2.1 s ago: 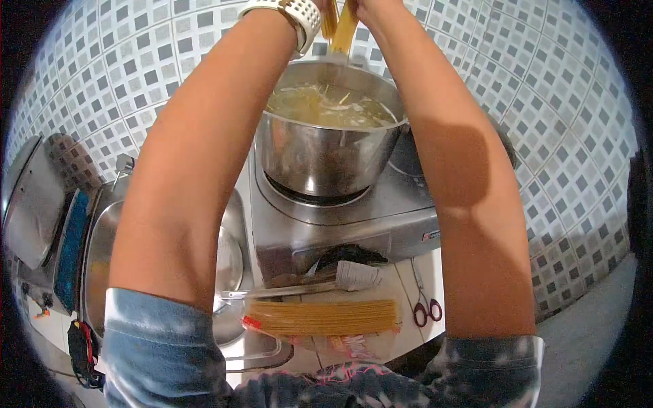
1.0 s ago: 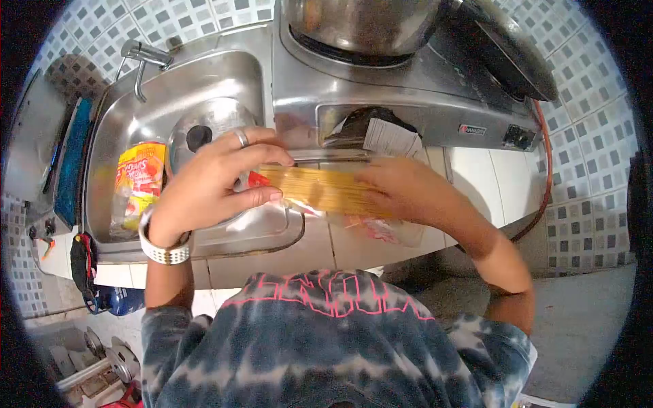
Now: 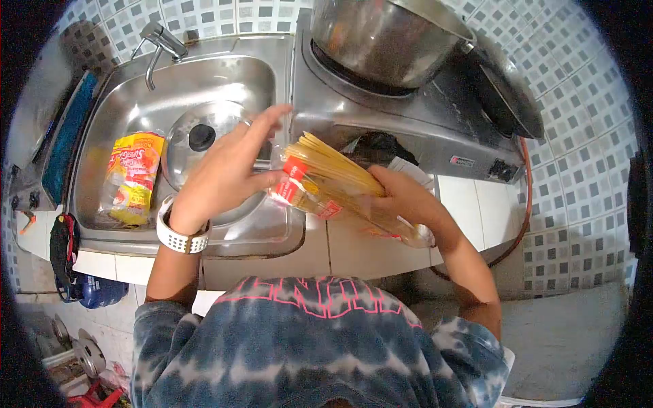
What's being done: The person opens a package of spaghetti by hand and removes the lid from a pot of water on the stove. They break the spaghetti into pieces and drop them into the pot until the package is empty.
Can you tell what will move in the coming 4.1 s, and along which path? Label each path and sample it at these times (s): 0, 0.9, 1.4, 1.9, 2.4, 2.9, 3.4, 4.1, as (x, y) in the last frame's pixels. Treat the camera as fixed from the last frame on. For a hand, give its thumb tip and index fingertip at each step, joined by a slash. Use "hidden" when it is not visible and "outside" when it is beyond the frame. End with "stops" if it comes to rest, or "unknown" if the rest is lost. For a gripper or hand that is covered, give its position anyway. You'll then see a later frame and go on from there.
clear plastic spaghetti package: (345, 206) (356, 209) stops
bundle of dry spaghetti: (362, 182) (413, 128) (373, 84) (376, 71) (388, 79) (389, 66) (384, 102) (374, 126)
left hand: (284, 174)/(288, 116) (285, 179)/(288, 142) (404, 99)/(448, 82) (350, 67)/(343, 57) (369, 75)/(366, 65) (382, 55)/(378, 49) (379, 92)/(379, 80) (357, 122)/(363, 109)
right hand: (359, 203)/(368, 187) (398, 150)/(401, 140) (388, 130)/(384, 112) (566, 102)/(543, 69) (534, 96)/(504, 63) (403, 83)/(412, 73) (394, 105)/(398, 97) (381, 136)/(387, 127)

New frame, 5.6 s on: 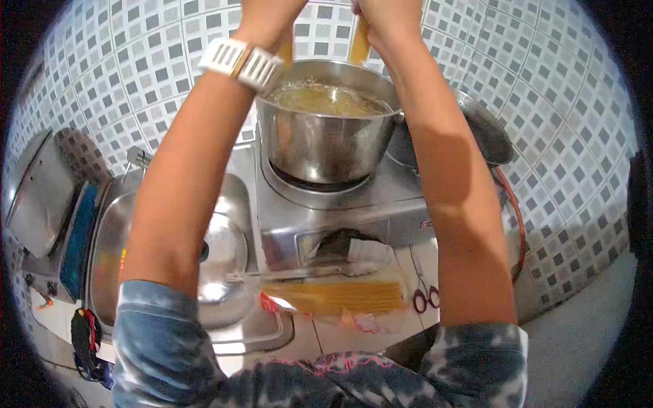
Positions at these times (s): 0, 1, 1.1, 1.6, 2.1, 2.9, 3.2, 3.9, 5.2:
clear plastic spaghetti package: (335, 302) (335, 302) (335, 302) (324, 305) (324, 301) (332, 299) (327, 300) (315, 289) (325, 298)
bundle of dry spaghetti: hidden hidden hidden (327, 294) (331, 282) (338, 278) (339, 285) (323, 225) (312, 95)
left hand: outside (279, 261)/(284, 239) (257, 289)/(261, 253) (269, 308)/(266, 269) (267, 294)/(258, 256) (260, 297)/(257, 279) (262, 318)/(255, 302) (243, 277)/(236, 268) (308, 89)/(286, 86)
right hand: outside (358, 266)/(355, 256) (356, 293)/(347, 271) (338, 309)/(338, 288) (343, 308)/(335, 287) (348, 298)/(340, 275) (357, 301)/(343, 281) (319, 260)/(321, 248) (319, 96)/(328, 87)

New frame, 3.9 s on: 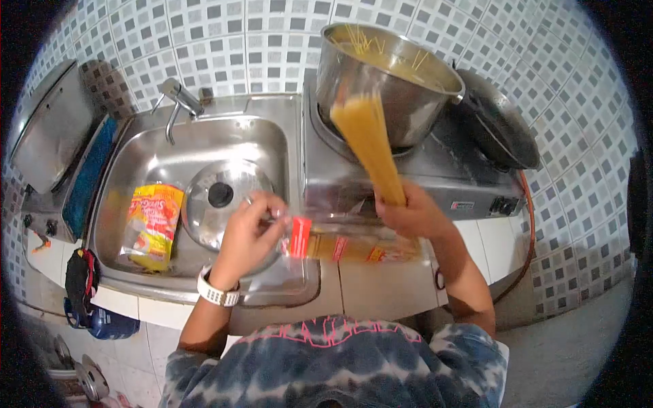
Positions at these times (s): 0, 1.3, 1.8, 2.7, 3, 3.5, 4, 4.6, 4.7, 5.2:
clear plastic spaghetti package: (352, 246) (360, 257) (360, 257) (360, 257) (360, 257) (360, 257) (360, 257) (360, 257) (360, 257) (355, 268)
bundle of dry spaghetti: (385, 178) (412, 54) (390, 109) (349, 163) (344, 189) (479, 53) (402, 61) hidden hidden hidden
left hand: (286, 222)/(281, 210) (412, 48)/(393, 38) (381, 106)/(380, 96) (344, 160)/(342, 150) (340, 182)/(336, 172) outside outside (412, 63)/(412, 53) (358, 167)/(369, 130) (312, 269)/(324, 225)
right hand: (376, 212)/(377, 202) (418, 56)/(424, 52) (403, 114)/(407, 107) (363, 170)/(371, 160) (367, 190)/(373, 183) outside outside (437, 21)/(428, 17) (441, 105)/(436, 103) (377, 273)/(370, 246)

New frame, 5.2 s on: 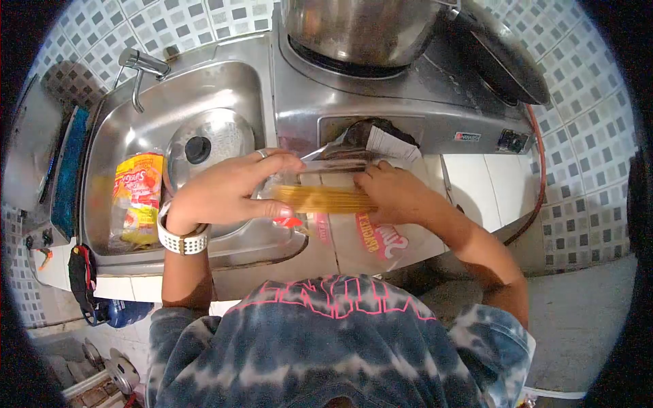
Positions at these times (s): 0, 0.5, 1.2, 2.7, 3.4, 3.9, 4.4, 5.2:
clear plastic spaghetti package: (345, 212) (348, 225) (349, 212) (340, 229) (340, 229) (340, 229) (340, 229) (346, 221)
bundle of dry spaghetti: (347, 199) (346, 205) (343, 185) outside outside outside hidden hidden
left hand: (286, 219)/(297, 164) (289, 204)/(299, 156) (278, 197)/(284, 146) outside outside outside unknown
right hand: (373, 216)/(363, 184) (360, 217)/(358, 199) (361, 202)/(366, 185) outside outside unknown

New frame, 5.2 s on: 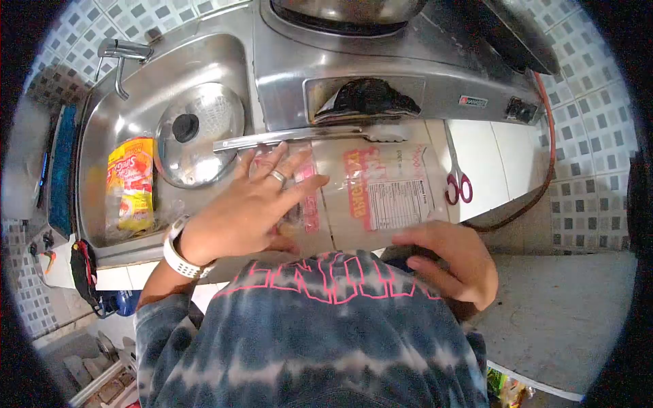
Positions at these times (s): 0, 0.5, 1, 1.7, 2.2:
clear plastic spaghetti package: (342, 192) (340, 186) (331, 186) (347, 191) (352, 201)
left hand: (289, 234)/(319, 171) (304, 141)/(313, 126) (308, 140)/(314, 126) (364, 128)/(382, 95) unknown
right hand: (409, 263)/(398, 235) (384, 206)/(374, 188) (357, 182)/(356, 170) (476, 127)/(473, 109) unknown

